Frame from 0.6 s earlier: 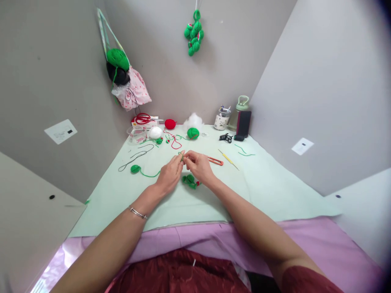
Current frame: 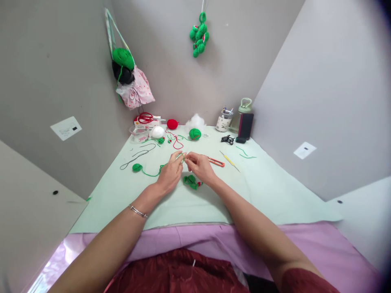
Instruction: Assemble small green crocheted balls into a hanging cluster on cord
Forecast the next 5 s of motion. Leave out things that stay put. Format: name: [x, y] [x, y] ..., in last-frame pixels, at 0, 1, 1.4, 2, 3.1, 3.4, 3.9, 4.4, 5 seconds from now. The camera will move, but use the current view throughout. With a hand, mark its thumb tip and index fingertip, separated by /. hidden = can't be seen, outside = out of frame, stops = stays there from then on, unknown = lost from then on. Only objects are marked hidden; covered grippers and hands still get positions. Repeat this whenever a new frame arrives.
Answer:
green crocheted ball cluster: [192, 182] [192, 182] [192, 182] [192, 182] [192, 182] [192, 182] [192, 182] [193, 181] [177, 156]
small green crocheted ball with yarn tail: hidden hidden hidden hidden hidden [185, 174] [186, 177] [207, 166] [201, 167]
metal yarn needle: hidden [184, 159] [182, 161] hidden [201, 147] [187, 155] [193, 152] [193, 150] [193, 148]
left hand: [180, 164]/[187, 155] [180, 164]/[187, 157] [182, 159]/[181, 159] [179, 159]/[176, 161] [191, 167]/[190, 166] [188, 161]/[186, 157] [190, 161]/[188, 162] [192, 183]/[196, 177] [180, 154]/[178, 152]
right hand: [187, 160]/[185, 163] [185, 160]/[186, 164] [184, 161]/[183, 164] [188, 159]/[187, 162] [201, 145]/[203, 145] [188, 154]/[191, 156] [196, 148]/[196, 150] [211, 140]/[211, 142] [194, 150]/[194, 152]

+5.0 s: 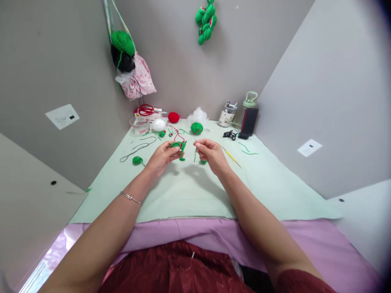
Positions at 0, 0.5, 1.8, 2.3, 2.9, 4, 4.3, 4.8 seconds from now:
green crocheted ball cluster: [178, 150] [175, 147] [178, 165] [180, 165] [187, 167] [183, 163] stops
small green crocheted ball with yarn tail: [203, 161] hidden [196, 163] [198, 161] [197, 160] [195, 163] stops
metal yarn needle: [195, 142] [183, 154] hidden hidden hidden hidden hidden hidden
left hand: [181, 148]/[179, 146] [177, 147]/[172, 143] [187, 153]/[184, 159] [190, 157]/[188, 157] [189, 156]/[187, 157] [187, 153]/[185, 155] stops
right hand: [196, 144]/[196, 146] [181, 158]/[187, 159] [186, 153]/[187, 151] [192, 149]/[192, 149] stops

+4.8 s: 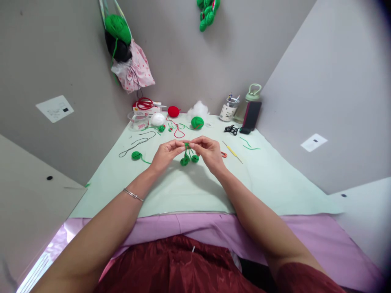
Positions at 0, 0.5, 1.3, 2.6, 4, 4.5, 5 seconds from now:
green crocheted ball cluster: [185, 157] [184, 160] [181, 159] [177, 168] [183, 156] [177, 157] [178, 157]
small green crocheted ball with yarn tail: [195, 159] [195, 160] [188, 165] [187, 170] hidden hidden hidden
metal yarn needle: hidden hidden hidden [203, 139] [199, 135] [186, 147] [186, 148]
left hand: [186, 148]/[186, 149] [187, 150]/[184, 151] [188, 150]/[185, 149] [191, 158]/[188, 161] [181, 140]/[183, 143] [177, 136]/[179, 142] [179, 138]/[180, 144]
right hand: [190, 145]/[191, 146] [188, 147]/[188, 149] [193, 139]/[190, 145] [204, 134]/[204, 137] [199, 138]/[197, 139] [191, 149]/[186, 149] [191, 150]/[186, 150]

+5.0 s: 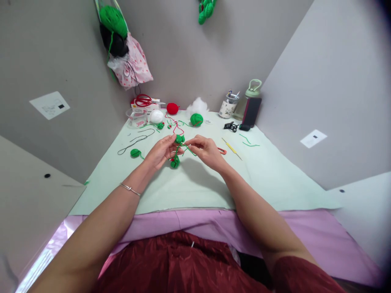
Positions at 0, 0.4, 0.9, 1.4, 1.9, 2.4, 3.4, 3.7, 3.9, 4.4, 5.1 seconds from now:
green crocheted ball cluster: [177, 154] [179, 154] [180, 156] [179, 157] [175, 161] [175, 162] [175, 154] stops
left hand: [178, 135]/[179, 141] [178, 134]/[180, 140] [181, 136]/[182, 141] [184, 138]/[182, 143] [187, 142]/[182, 148] [188, 147]/[184, 150] [181, 135]/[179, 144] [177, 133]/[173, 142] [177, 134]/[174, 142] [176, 133]/[179, 137] [179, 136]/[182, 135]
right hand: [189, 147]/[185, 147] [190, 145]/[187, 145] [187, 146]/[187, 145] [185, 148]/[188, 145] [186, 146]/[186, 146] [194, 133]/[198, 140] [185, 149]/[185, 150] [186, 151]/[187, 154] [185, 152]/[186, 155] [190, 141]/[187, 141] [186, 147]/[183, 149]

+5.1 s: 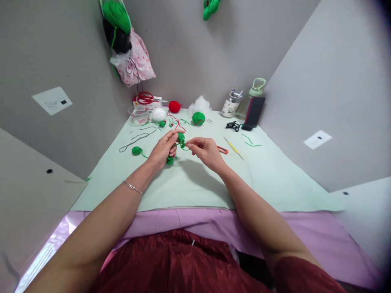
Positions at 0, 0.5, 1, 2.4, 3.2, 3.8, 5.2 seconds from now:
green crocheted ball cluster: [175, 151] [178, 151] [177, 150] [184, 145] [186, 154] [181, 156] [179, 155]
metal yarn needle: [186, 144] [187, 142] [187, 142] hidden hidden [210, 122] [190, 142]
left hand: [181, 134]/[184, 134] [185, 138]/[187, 134] [184, 139]/[186, 132] [188, 147]/[187, 140] [193, 151]/[195, 148] [190, 148]/[192, 145] [187, 147]/[186, 139]
right hand: [188, 145]/[185, 147] [189, 143]/[187, 145] [189, 144]/[187, 144] [192, 144]/[191, 142] [213, 123]/[217, 131] [212, 123]/[211, 125] [193, 144]/[191, 145]

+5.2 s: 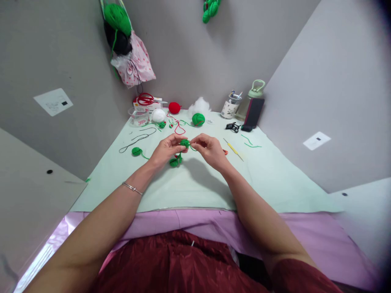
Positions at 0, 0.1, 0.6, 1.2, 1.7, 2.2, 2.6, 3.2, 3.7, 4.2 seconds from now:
green crocheted ball cluster: [179, 155] [179, 155] [182, 156] [182, 155] [182, 155] [181, 156] [183, 161] [183, 163] [184, 167] [180, 160]
left hand: [187, 148]/[186, 140] [187, 148]/[186, 141] [188, 149]/[187, 143] [188, 149]/[186, 143] [187, 150]/[187, 142] [188, 149]/[188, 143] [193, 149]/[194, 151] [192, 150]/[192, 157] [193, 155]/[191, 156] [184, 146]/[190, 146]
right hand: [192, 145]/[191, 146] [191, 145]/[191, 147] [195, 148]/[193, 148] [191, 146]/[191, 147] [193, 148]/[188, 140] [191, 145]/[187, 141] [197, 137]/[198, 138] [202, 132]/[208, 137] [201, 135]/[207, 139] [215, 131]/[218, 135]

